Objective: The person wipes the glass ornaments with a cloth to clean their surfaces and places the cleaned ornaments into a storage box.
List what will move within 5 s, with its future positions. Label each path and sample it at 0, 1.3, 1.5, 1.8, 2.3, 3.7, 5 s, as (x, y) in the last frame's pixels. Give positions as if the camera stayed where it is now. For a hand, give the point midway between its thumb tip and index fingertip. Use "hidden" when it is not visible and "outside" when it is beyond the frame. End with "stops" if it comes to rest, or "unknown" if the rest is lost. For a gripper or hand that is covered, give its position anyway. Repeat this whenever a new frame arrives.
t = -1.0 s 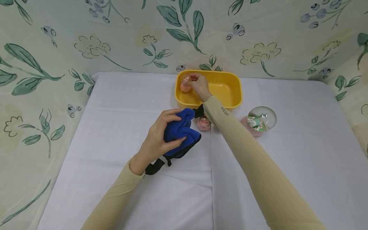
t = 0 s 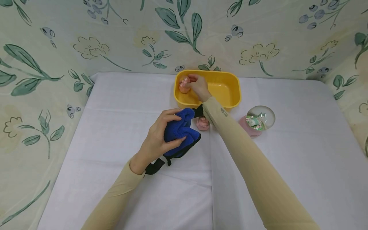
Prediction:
snow globe with light pink base and pink figure: (203, 123) (203, 123) (203, 123) (203, 123) (203, 123) (205, 124) (211, 125)
right hand: (189, 79) (216, 81) (221, 90) (221, 107) (214, 121) (208, 123) (219, 124)

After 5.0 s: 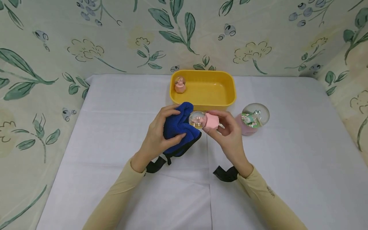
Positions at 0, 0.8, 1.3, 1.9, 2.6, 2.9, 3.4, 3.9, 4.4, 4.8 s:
blue cloth with black trim: (181, 130) (185, 130) (194, 136) (194, 134) (196, 137) (194, 135) (193, 135) (193, 133) (193, 136) (193, 137)
snow globe with light pink base and pink figure: (204, 121) (201, 126) (207, 128) (209, 128) (210, 132) (208, 128) stops
left hand: (185, 124) (190, 124) (200, 130) (201, 134) (203, 140) (201, 134) stops
right hand: (211, 121) (211, 129) (215, 131) (216, 127) (217, 133) (215, 130) (214, 134) (213, 127) (213, 136) (212, 132)

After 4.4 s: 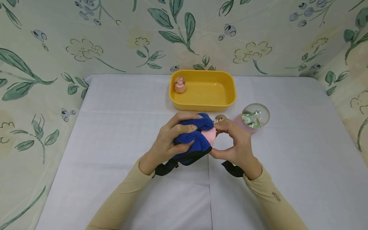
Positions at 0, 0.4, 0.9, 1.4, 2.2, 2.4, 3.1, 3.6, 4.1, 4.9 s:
left hand: (198, 137) (199, 136) (197, 135) (200, 135) (202, 140) (201, 141) (197, 133) (200, 140) (193, 128) (199, 136)
right hand: (213, 138) (212, 133) (215, 138) (216, 127) (216, 136) (217, 136) (215, 139) (216, 135) stops

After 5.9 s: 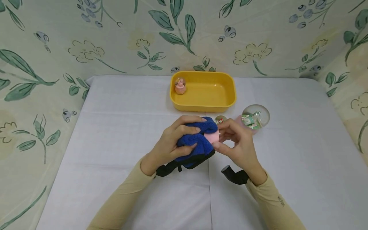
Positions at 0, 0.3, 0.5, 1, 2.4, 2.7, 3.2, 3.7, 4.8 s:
blue cloth with black trim: (196, 142) (192, 140) (192, 140) (193, 140) (189, 132) (191, 133) (194, 137) (196, 140) (193, 137)
snow globe with light pink base and pink figure: (210, 137) (206, 133) (207, 134) (211, 135) (224, 126) (224, 128) (216, 133) (212, 135) (209, 132)
left hand: (200, 137) (196, 131) (196, 130) (198, 135) (190, 125) (193, 127) (198, 129) (202, 134) (198, 131)
right hand: (217, 136) (215, 134) (214, 138) (218, 136) (223, 126) (223, 128) (220, 133) (222, 140) (217, 134)

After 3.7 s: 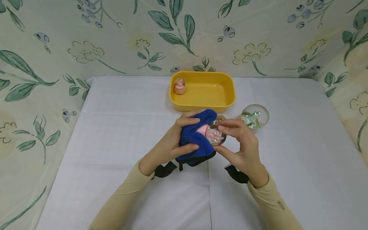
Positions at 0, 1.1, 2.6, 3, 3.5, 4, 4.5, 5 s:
right hand: (221, 139) (216, 134) (217, 140) (216, 133) (217, 140) (215, 136) stops

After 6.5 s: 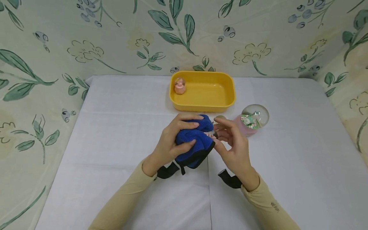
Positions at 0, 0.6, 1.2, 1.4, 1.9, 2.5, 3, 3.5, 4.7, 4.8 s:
blue cloth with black trim: (194, 141) (197, 143) (191, 140) (191, 143) (197, 144) (201, 142) (192, 137) (189, 136) (181, 137) (181, 137)
snow globe with light pink base and pink figure: (211, 135) (213, 137) (210, 135) (211, 139) (215, 140) (215, 140) (211, 134) (218, 130) (210, 92) (208, 90)
left hand: (199, 133) (203, 138) (197, 131) (196, 130) (202, 139) (208, 146) (199, 135) (195, 131) (188, 130) (188, 130)
right hand: (215, 131) (216, 139) (214, 135) (212, 141) (217, 140) (217, 136) (219, 129) (225, 126) (216, 85) (214, 82)

